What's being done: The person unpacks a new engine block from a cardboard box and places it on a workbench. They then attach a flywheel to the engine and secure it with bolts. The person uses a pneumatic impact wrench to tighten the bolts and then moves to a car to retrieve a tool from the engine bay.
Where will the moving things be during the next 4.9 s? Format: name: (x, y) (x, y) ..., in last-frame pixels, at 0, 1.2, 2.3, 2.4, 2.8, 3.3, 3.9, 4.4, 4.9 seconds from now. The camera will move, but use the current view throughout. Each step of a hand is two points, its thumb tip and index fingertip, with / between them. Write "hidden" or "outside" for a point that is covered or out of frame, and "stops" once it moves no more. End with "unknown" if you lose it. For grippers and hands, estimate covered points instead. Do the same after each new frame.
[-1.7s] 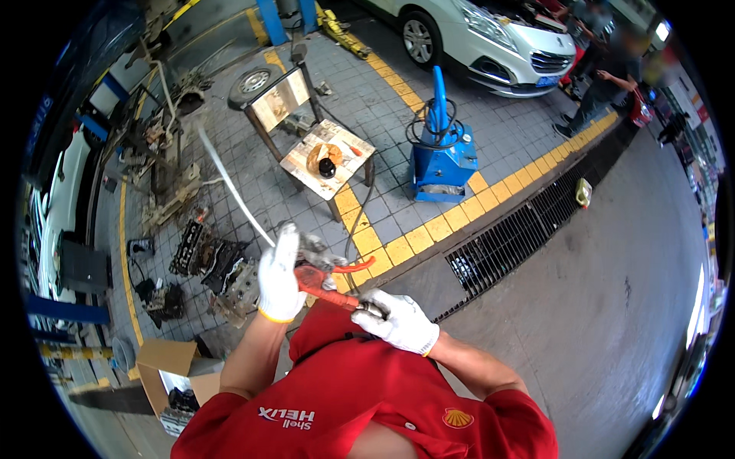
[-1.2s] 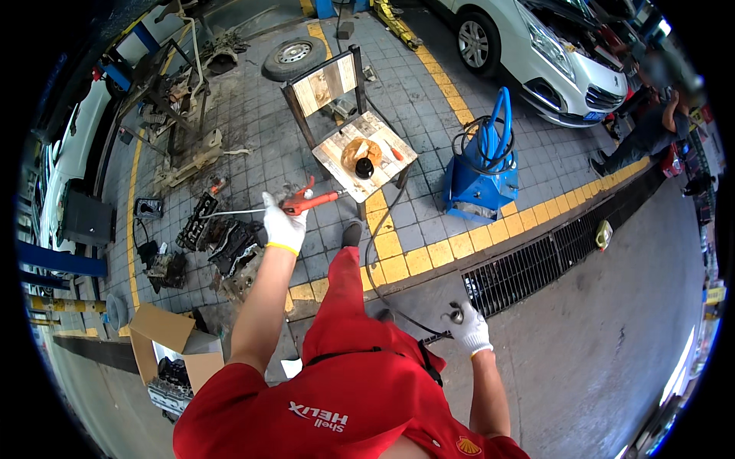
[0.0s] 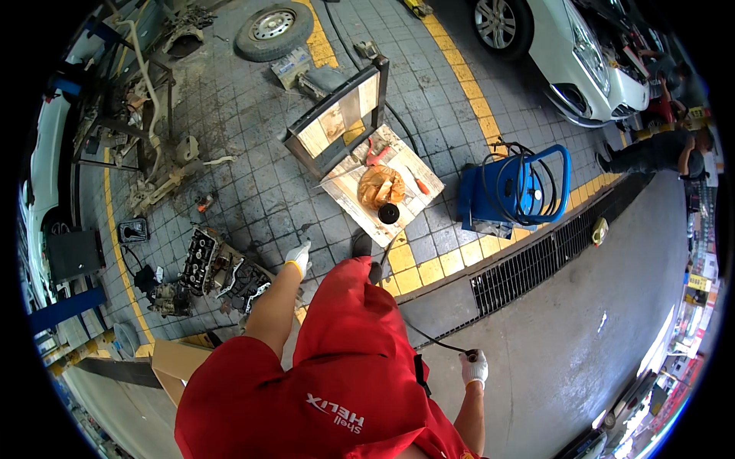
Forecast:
black air hose with metal coupler: (442, 344) (373, 310) hidden hidden hidden hidden hidden hidden hidden
left hand: (308, 240)/(306, 245) (230, 220)/(229, 226) (208, 269)/(214, 273) (202, 261)/(209, 267) (175, 224)/(181, 230) (158, 168)/(168, 173) (169, 205)/(175, 210) (156, 195)/(162, 199) (161, 225)/(169, 231)
right hand: (461, 355)/(468, 355) (360, 307)/(361, 309) (294, 204)/(305, 203) (283, 199)/(295, 197) (265, 185)/(276, 182) (284, 174)/(294, 170) (290, 174)/(297, 168) (278, 179)/(285, 174) (280, 181)/(286, 175)

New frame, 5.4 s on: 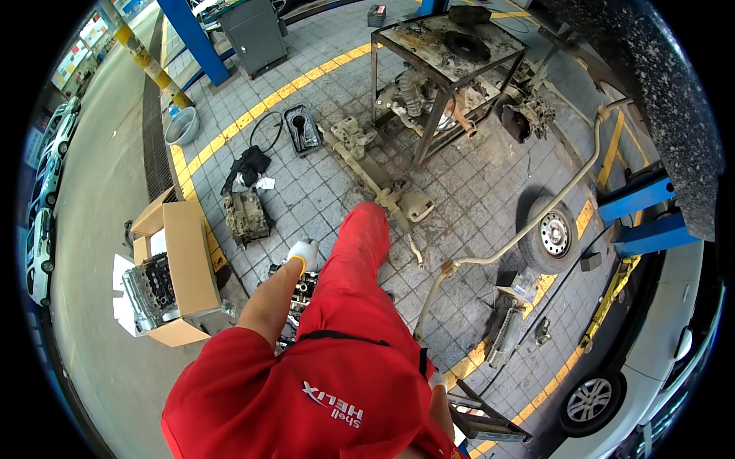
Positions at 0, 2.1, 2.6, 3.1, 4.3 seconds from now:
left hand: (315, 244)/(313, 247) (442, 33)/(438, 32) (461, 58)/(456, 48) (468, 52)/(462, 49) (477, 36)/(477, 37)

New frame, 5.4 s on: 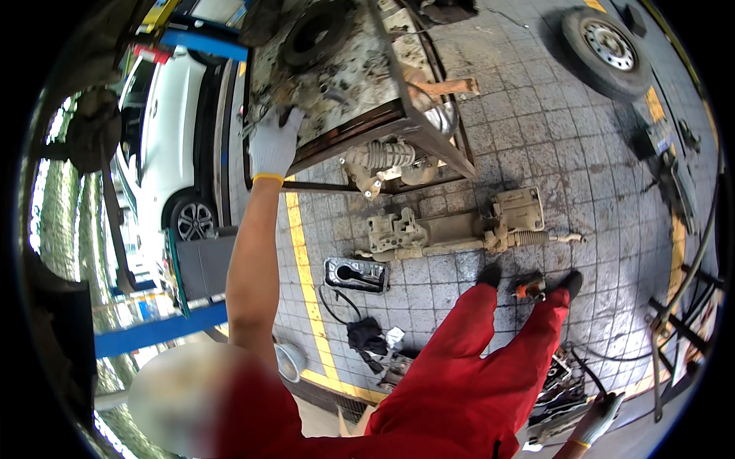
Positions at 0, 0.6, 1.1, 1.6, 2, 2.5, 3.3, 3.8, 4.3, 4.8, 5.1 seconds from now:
black air hose with metal coupler: (591, 376) (589, 361) (578, 351) (586, 349) (604, 350) (615, 338) (635, 311) (638, 290) (609, 317) (613, 332) (612, 337)
small metal socket: (281, 115) (311, 123) (374, 285) hidden hidden hidden hidden hidden hidden hidden hidden
left hand: (300, 112)/(286, 109) (319, 116)/(303, 111) (382, 283)/(377, 278) (430, 368)/(429, 369) (443, 375)/(444, 377) (466, 386)/(470, 387) (510, 393)/(515, 391) (534, 390)/(539, 390) (514, 402)/(518, 404) (462, 371)/(463, 376) (482, 306)/(477, 305)
right hand: (617, 402)/(614, 394) (625, 366)/(616, 370) (619, 347)/(616, 350) (607, 335)/(615, 329) (615, 328)/(626, 312) (625, 308)/(630, 306) (629, 293)/(638, 292) (627, 275)/(637, 270) (614, 325)/(623, 319) (613, 372)/(623, 360) (612, 377)/(620, 368)

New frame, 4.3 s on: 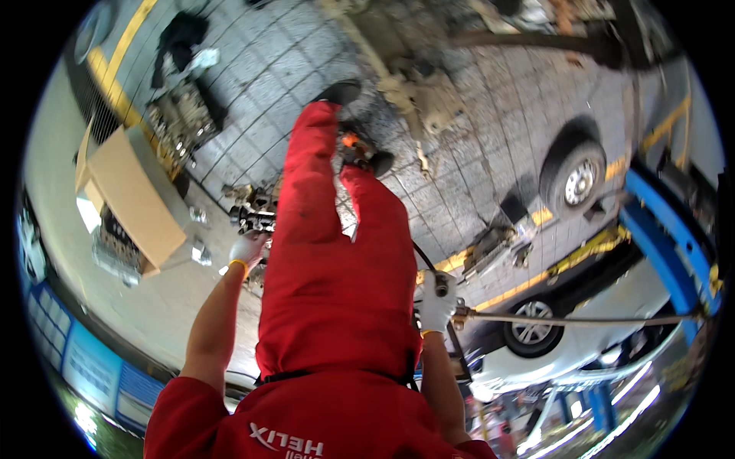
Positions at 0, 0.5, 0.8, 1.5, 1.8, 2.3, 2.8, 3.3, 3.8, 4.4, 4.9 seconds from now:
black air hose with metal coupler: (427, 262) (408, 271) (399, 270) (364, 291) (357, 289) (356, 310) (319, 368) (213, 391) (213, 254) (196, 216) (187, 244)
left hand: (265, 235)/(264, 238) (252, 160)/(246, 166) (341, 119)/(332, 112) (373, 135)/(366, 121) (366, 138)/(364, 121) (390, 150)/(386, 139) (401, 89)/(399, 78) (377, 90)/(387, 70) (344, 139)/(350, 119) (354, 154)/(359, 138) (351, 150)/(361, 130)
right hand: (428, 274)/(434, 276) (387, 302)/(398, 300) (378, 304)/(386, 302) (345, 322)/(345, 321) (313, 344)/(318, 338) (325, 334)/(323, 330) (290, 379)/(294, 370) (165, 388)/(166, 389) (186, 270)/(185, 271) (169, 214)/(168, 214) (173, 246)/(169, 242)

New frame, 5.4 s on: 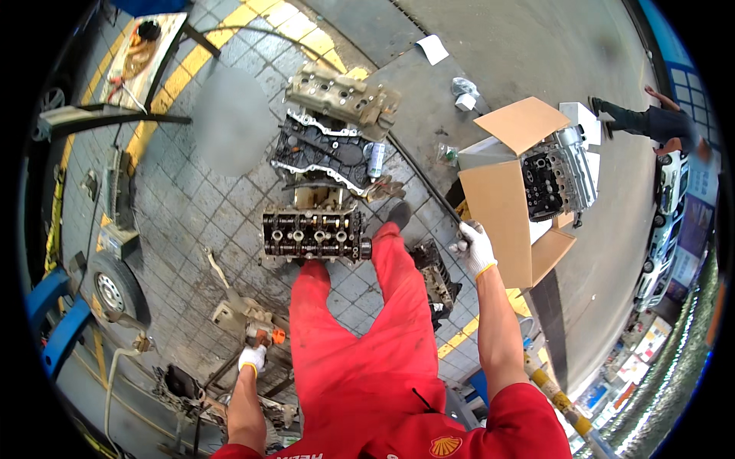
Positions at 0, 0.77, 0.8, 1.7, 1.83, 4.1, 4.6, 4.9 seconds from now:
black air hose with metal coupler: (431, 189) (531, 46) (534, 46) outside outside hidden hidden hidden
orange pneumatic impact wrench: (265, 335) (359, 252) (367, 248) (370, 125) (375, 78) outside (628, 7) hidden
left hand: (264, 347)/(259, 355) (339, 284)/(345, 295) (344, 279)/(352, 291) (365, 130)/(370, 143) (363, 84)/(369, 97) outside (639, 19)/(633, 14) (655, 26)/(650, 26)
right hand: (464, 223)/(465, 223) (581, 97)/(577, 93) (584, 96)/(579, 91) (593, 11)/(594, 16) (596, 2)/(597, 7) unknown

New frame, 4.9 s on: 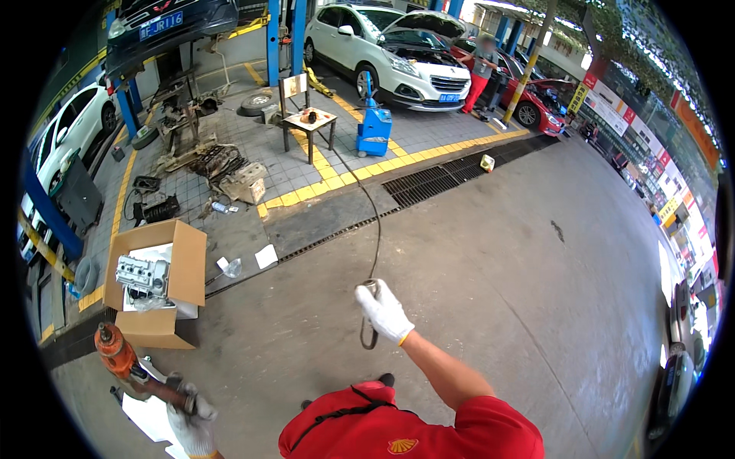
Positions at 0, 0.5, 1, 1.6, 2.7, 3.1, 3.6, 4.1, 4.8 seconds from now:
black air hose with metal coupler: (376, 258) (318, 271) (301, 326) (355, 324) (352, 316) (352, 316) (349, 317) (344, 316) (338, 321)
orange pneumatic impact wrench: (124, 359) (137, 382) (120, 368) (133, 382) (153, 389) (161, 392) (160, 359) (166, 355) (163, 365)
left hand: (169, 400)/(174, 385) (181, 407)/(182, 400) (196, 383)/(182, 375) (213, 386)/(197, 379) (243, 394)/(219, 376) (253, 396)/(228, 377) (243, 373)/(218, 355) (248, 371)/(219, 352) (244, 387)/(220, 364)
right hand: (357, 292)/(364, 292) (268, 317)/(263, 309) (271, 386)/(260, 375) (264, 404)/(266, 396) (254, 407)/(247, 390) (259, 408)/(254, 394) (257, 390)/(253, 379) (258, 387)/(253, 379) (269, 400)/(255, 377)

